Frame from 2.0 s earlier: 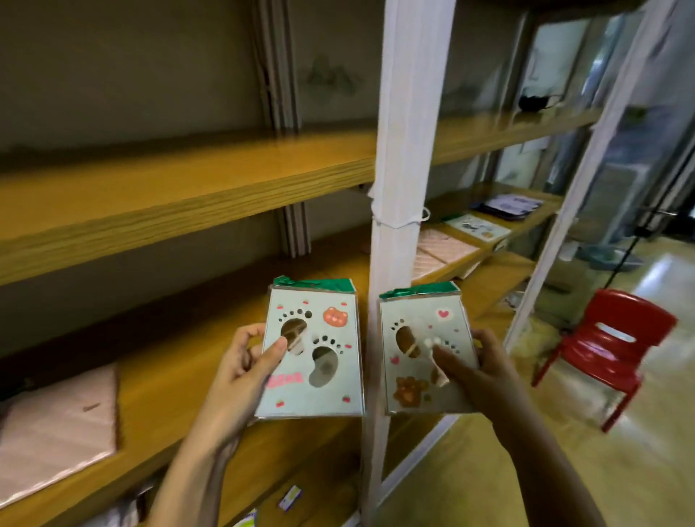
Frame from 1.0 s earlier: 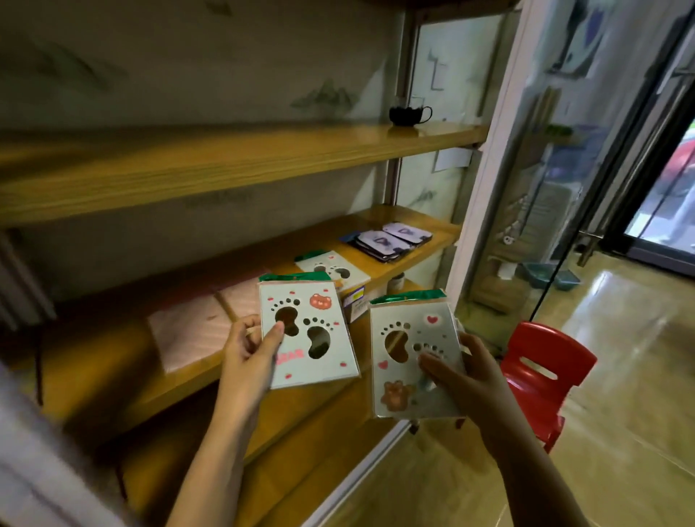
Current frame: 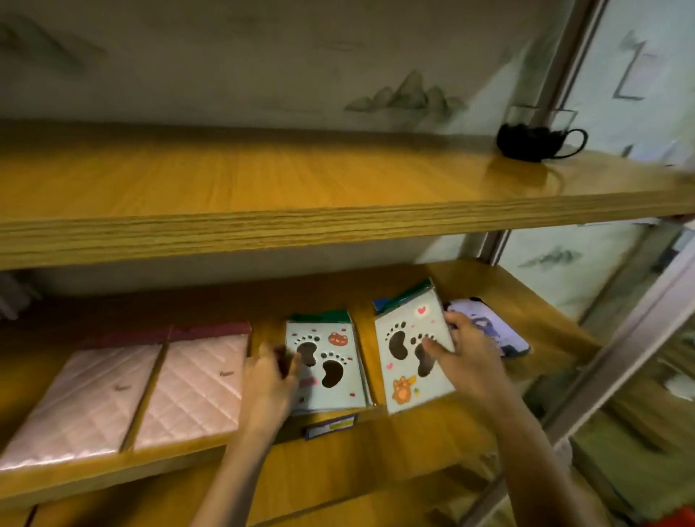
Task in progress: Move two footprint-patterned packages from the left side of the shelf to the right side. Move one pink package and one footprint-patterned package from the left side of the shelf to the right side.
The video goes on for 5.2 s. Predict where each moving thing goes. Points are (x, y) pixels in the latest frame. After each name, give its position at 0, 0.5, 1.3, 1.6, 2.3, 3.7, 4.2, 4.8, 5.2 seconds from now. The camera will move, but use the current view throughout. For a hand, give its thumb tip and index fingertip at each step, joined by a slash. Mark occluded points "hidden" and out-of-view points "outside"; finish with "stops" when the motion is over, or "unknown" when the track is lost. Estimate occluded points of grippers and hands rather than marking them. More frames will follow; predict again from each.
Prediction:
footprint package with red bear face: (325, 364) (307, 366) (287, 370) stops
footprint package with heart and orange bear: (414, 349) (374, 351) stops
left hand: (303, 353)/(292, 349) (285, 372)/(274, 357) outside/(11, 514) outside unknown
right hand: (425, 334)/(434, 313) (384, 337)/(391, 328) (165, 424)/(157, 384) outside unknown

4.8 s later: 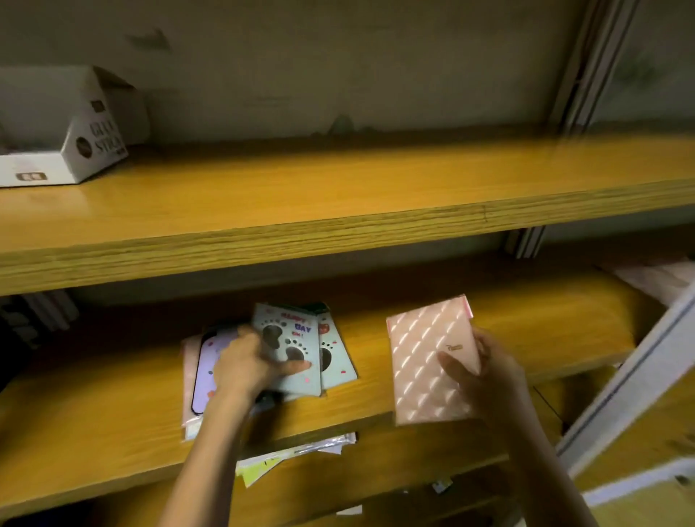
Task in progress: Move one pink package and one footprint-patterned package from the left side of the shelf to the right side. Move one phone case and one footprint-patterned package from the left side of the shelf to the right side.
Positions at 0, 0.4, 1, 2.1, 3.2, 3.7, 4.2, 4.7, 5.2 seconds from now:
Happy Day footprint package: (288, 348) (392, 347) outside outside outside outside stops
pink quilted package: (434, 362) (522, 374) outside outside outside stops
left hand: (309, 362)/(255, 336) (385, 344)/(371, 327) outside outside outside outside outside outside outside
right hand: (439, 351)/(454, 326) (546, 364)/(550, 345) outside outside outside outside outside outside outside

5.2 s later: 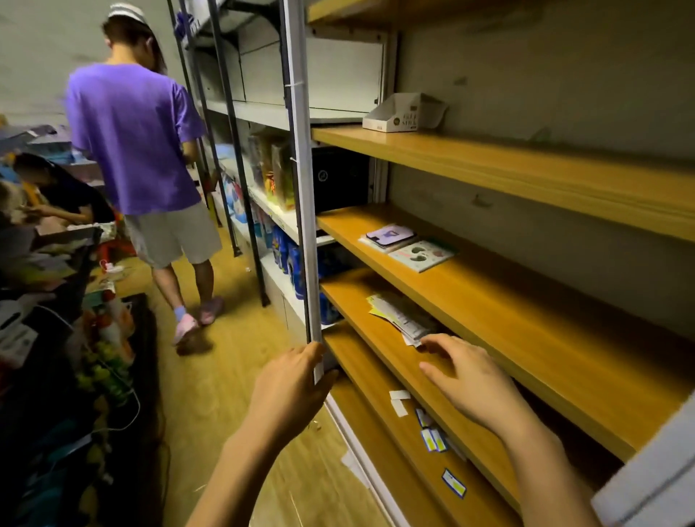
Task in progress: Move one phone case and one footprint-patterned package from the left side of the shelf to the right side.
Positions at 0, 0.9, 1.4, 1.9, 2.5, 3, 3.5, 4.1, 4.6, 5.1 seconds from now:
purple cartoon phone case: (390, 236) (390, 236) (390, 230) (386, 217) (389, 210) (444, 255) (542, 400) outside outside outside
footprint package with red bear face: (421, 254) (421, 254) (421, 254) (419, 249) (429, 267) (469, 319) outside hidden hidden hidden
left hand: (343, 363)/(333, 340) (371, 234)/(368, 224) (394, 239)/(381, 232) (383, 216)/(381, 213) (387, 209)/(387, 205) (437, 245)/(442, 250) (531, 381)/(537, 385) outside outside outside
right hand: (417, 358)/(415, 331) (411, 255)/(419, 250) (415, 247)/(432, 246) (393, 243)/(442, 251) (431, 257)/(446, 263) (472, 313)/(485, 314) outside unknown

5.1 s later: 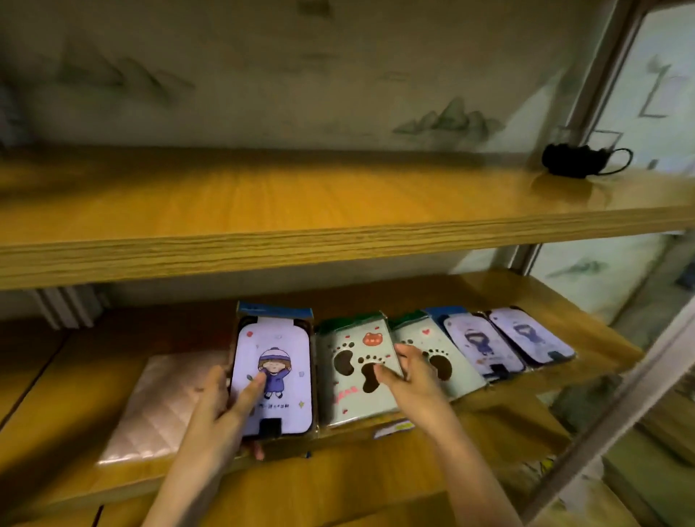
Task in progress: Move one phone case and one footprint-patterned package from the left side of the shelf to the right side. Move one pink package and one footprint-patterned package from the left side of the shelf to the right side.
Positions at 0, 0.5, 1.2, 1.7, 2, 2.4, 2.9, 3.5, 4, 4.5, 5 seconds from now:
purple cartoon phone case: (274, 373) (392, 355) (481, 341) stops
left hand: (268, 372)/(263, 373) (402, 349)/(394, 348) (487, 332)/(462, 322) (344, 475)/(306, 452) outside unknown
right hand: (374, 365)/(385, 342) (475, 349)/(461, 329) (569, 351)/(547, 327) (424, 406)/(393, 377) outside/(192, 510) outside unknown

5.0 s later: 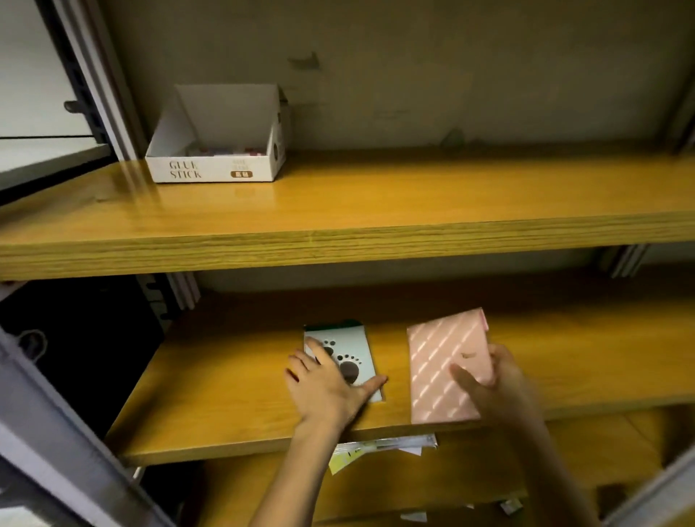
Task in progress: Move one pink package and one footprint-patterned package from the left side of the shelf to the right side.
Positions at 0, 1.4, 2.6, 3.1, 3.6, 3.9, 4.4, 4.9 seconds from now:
pink quilted package: (450, 367) outside outside outside outside outside outside outside
footprint package with white cat and orange label: (343, 362) outside outside outside outside outside stops
left hand: (386, 368)/(308, 335) outside outside outside outside outside outside outside
right hand: (449, 364)/(471, 348) outside outside outside outside outside outside outside

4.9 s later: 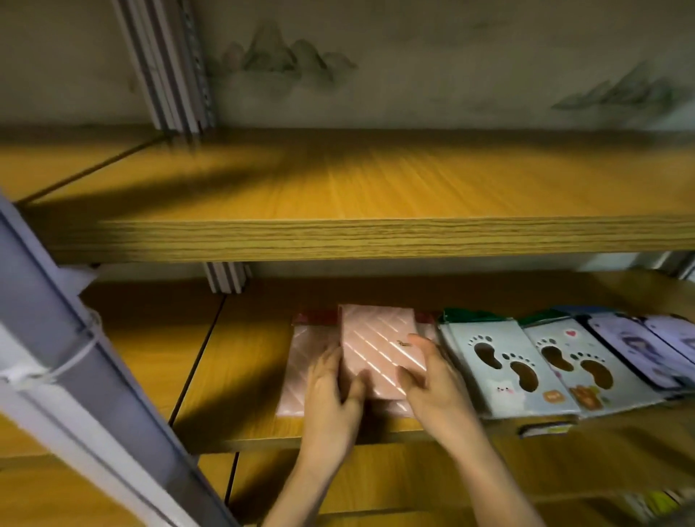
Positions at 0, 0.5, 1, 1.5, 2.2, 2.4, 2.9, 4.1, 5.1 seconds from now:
Happy Day footprint package: hidden hidden hidden hidden hidden hidden hidden (521, 365) (504, 361)
pink quilted package: (412, 368) (412, 368) (412, 368) (402, 362) (378, 364) (372, 362) (373, 368) stops
pink quilted package: (380, 351) (319, 362) (289, 368) stops
footprint package with white cat and orange label: (506, 366) (506, 366) (506, 366) (506, 366) (506, 366) (506, 366) (507, 366) (608, 350) (616, 356)
left hand: (364, 363)/(343, 333) (310, 392)/(292, 340) (277, 403)/(266, 361) (396, 377)/(378, 334) (367, 397)/(365, 347) (363, 401)/(365, 352) (506, 377)/(474, 340) (614, 368)/(574, 340) (481, 372)/(477, 344)
right hand: (394, 368)/(398, 330) (323, 383)/(339, 337) (296, 389)/(304, 348) (417, 371)/(427, 336) (391, 374)/(399, 346) (388, 373)/(393, 343) (535, 361)/(542, 330) (628, 367)/(620, 319) (510, 377)/(515, 330)

